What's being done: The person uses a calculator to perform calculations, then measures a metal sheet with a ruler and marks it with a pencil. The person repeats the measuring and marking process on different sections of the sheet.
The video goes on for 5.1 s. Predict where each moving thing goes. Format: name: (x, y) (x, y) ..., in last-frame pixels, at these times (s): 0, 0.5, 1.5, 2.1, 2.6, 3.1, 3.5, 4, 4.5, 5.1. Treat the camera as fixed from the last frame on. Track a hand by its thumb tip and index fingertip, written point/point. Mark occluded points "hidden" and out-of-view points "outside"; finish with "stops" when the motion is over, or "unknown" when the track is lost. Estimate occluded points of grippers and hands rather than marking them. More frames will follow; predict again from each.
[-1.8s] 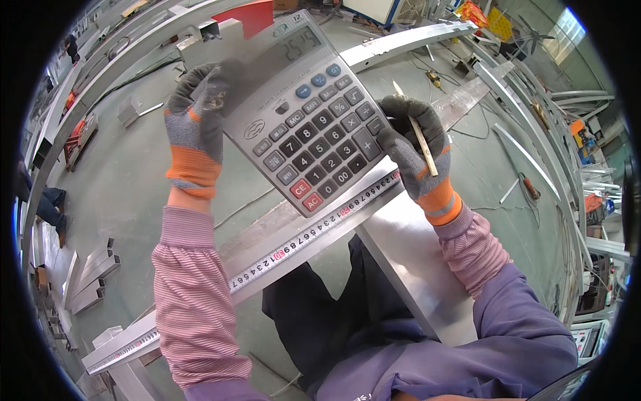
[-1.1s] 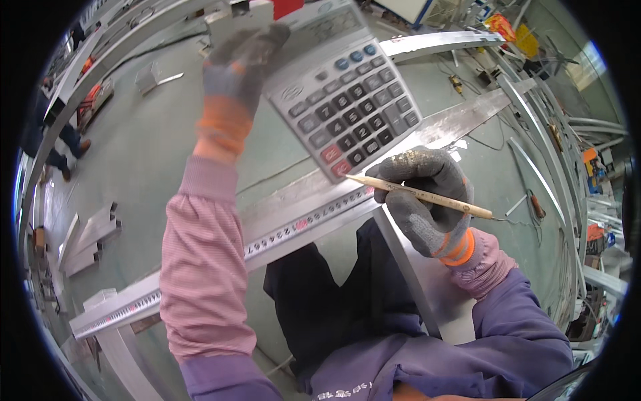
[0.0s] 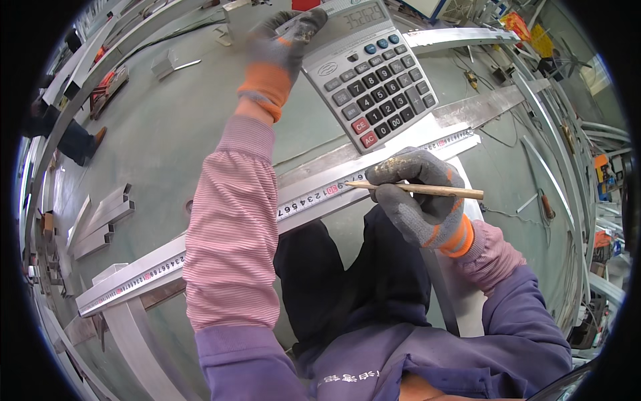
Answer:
silver desktop calculator: (366, 66) (363, 75) (330, 67) (326, 69) (326, 69) (330, 66) (334, 68) (330, 65) stops
wooden pencil: (417, 188) (399, 197) (396, 197) (395, 198) (394, 198) (397, 195) (407, 186) (361, 201) stops
left hand: (320, 20)/(309, 19) (308, 30)/(296, 21) (265, 15)/(267, 16) (270, 15)/(270, 17) (269, 15)/(268, 16) (252, 29)/(263, 22) (278, 1)/(284, 0) (270, 2)/(278, 1) stops
right hand: (379, 195)/(378, 178) (362, 202)/(367, 190) (366, 200)/(364, 186) (359, 202)/(365, 187) (359, 201)/(362, 187) (366, 197)/(361, 186) (371, 187)/(371, 173) (323, 214)/(316, 202) (326, 213)/(324, 204) (322, 216)/(322, 205)

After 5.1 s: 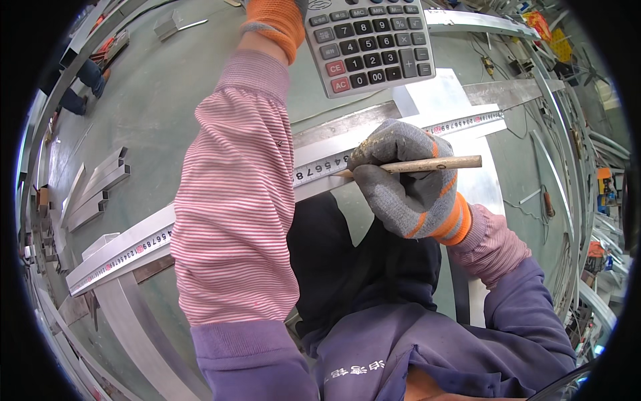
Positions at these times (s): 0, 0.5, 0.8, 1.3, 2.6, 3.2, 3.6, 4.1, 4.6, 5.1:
silver desktop calculator: (364, 20) (363, 20) (364, 20) (360, 20) (354, 38) (345, 13) (203, 74) (199, 80) (206, 82) (198, 89)
wooden pencil: (408, 166) (407, 166) (409, 166) (529, 101) (412, 261) (418, 236) (469, 193) (511, 162) (517, 169) (471, 173)
left hand: outside outside outside outside outside outside (126, 40)/(144, 39) (130, 45)/(146, 46) (130, 45)/(149, 42) (152, 77)/(136, 50)
right hand: (357, 181)/(359, 167) (358, 180)/(358, 167) (359, 177)/(360, 168) (498, 76)/(508, 52) (392, 276)/(384, 256) (396, 233)/(396, 222) (447, 171)/(455, 166) (502, 149)/(509, 137) (501, 149)/(512, 127) (437, 170)/(437, 149)

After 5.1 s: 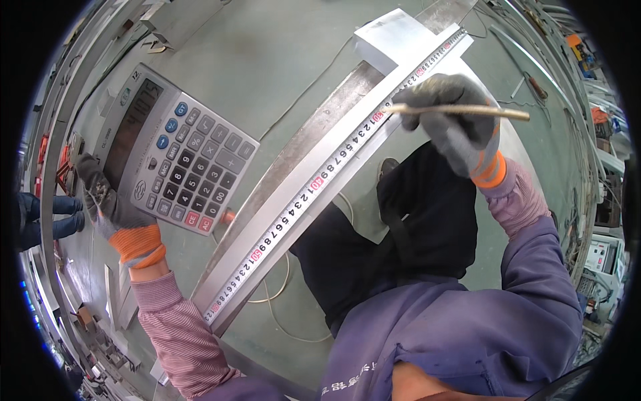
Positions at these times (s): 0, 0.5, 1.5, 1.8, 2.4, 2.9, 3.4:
silver desktop calculator: (175, 150) (167, 154) (167, 152) (168, 149) (164, 155) (154, 153) (156, 150)
wooden pencil: (456, 109) (395, 180) (393, 181) (393, 179) (423, 175) (284, 108) (328, 94)
left hand: (128, 165)/(99, 153) (109, 173)/(82, 160) (101, 175)/(84, 160) (90, 170)/(90, 152) (77, 188)/(83, 163) (73, 180)/(89, 151) (67, 181)/(87, 161)
right hand: (425, 119)/(416, 102) (345, 200)/(335, 190) (342, 198)/(337, 190) (341, 198)/(340, 188) (358, 179)/(351, 160) (250, 159)/(231, 111) (291, 115)/(266, 70)

